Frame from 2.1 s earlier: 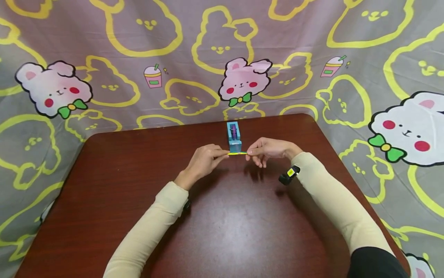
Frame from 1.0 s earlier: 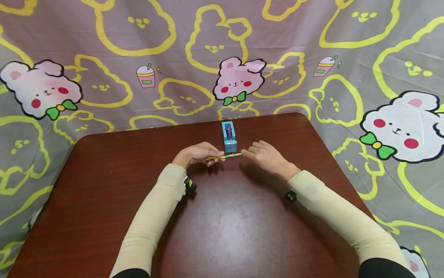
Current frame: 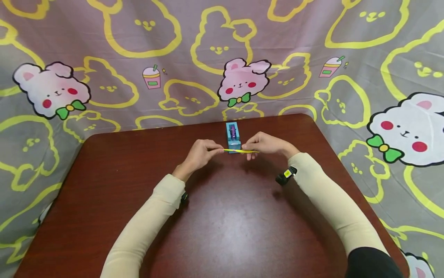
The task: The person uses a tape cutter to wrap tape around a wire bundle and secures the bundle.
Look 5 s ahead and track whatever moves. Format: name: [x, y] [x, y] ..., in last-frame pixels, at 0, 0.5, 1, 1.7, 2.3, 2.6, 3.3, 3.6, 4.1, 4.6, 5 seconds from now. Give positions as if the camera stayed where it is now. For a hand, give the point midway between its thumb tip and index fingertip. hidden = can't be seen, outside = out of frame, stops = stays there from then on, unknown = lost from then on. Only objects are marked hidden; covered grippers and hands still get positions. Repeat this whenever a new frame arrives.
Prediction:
yellow-green wire bundle: [239, 151] [239, 154] [239, 152] [229, 152] [227, 154] [233, 148] [238, 149] [239, 151] [238, 144] [228, 144] [228, 148]

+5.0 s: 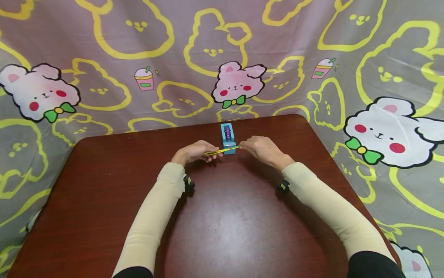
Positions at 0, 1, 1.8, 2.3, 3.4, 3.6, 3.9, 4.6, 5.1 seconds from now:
yellow-green wire bundle: [223, 151] [234, 144] [234, 147] [227, 144] [225, 143] [226, 144] [227, 145] stops
left hand: [219, 153] [218, 144] [219, 147] [217, 142] [217, 145] [217, 145] [219, 146] stops

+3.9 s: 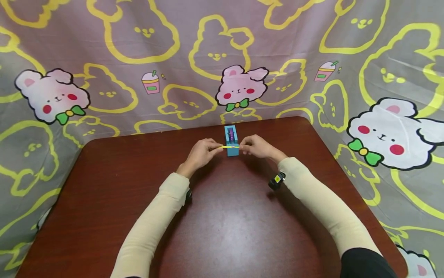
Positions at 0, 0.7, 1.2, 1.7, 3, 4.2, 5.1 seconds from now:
right hand: [240, 148] [238, 148] [237, 151] stops

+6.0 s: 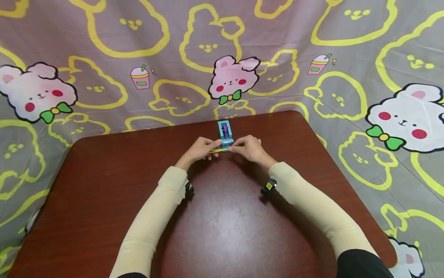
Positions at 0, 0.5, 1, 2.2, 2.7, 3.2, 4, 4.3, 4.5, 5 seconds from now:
left hand: [220, 146] [211, 152] [209, 153] [208, 154] [207, 155] [207, 155] [208, 156] [207, 157] [205, 157] [200, 155]
right hand: [230, 149] [229, 146] [229, 147] [220, 153] [219, 155] [220, 157] [222, 161] [221, 160] [221, 160] [226, 160]

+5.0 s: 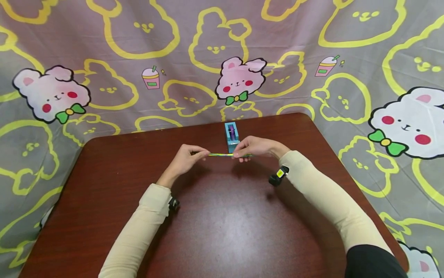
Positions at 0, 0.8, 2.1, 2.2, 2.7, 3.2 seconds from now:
yellow-green wire bundle: [228, 155] [224, 155] [178, 145] [175, 146] stops
left hand: [208, 153] [205, 156] [158, 147] [155, 147] stops
right hand: [234, 158] [240, 153] [265, 147] [266, 148] [271, 149] [272, 149]

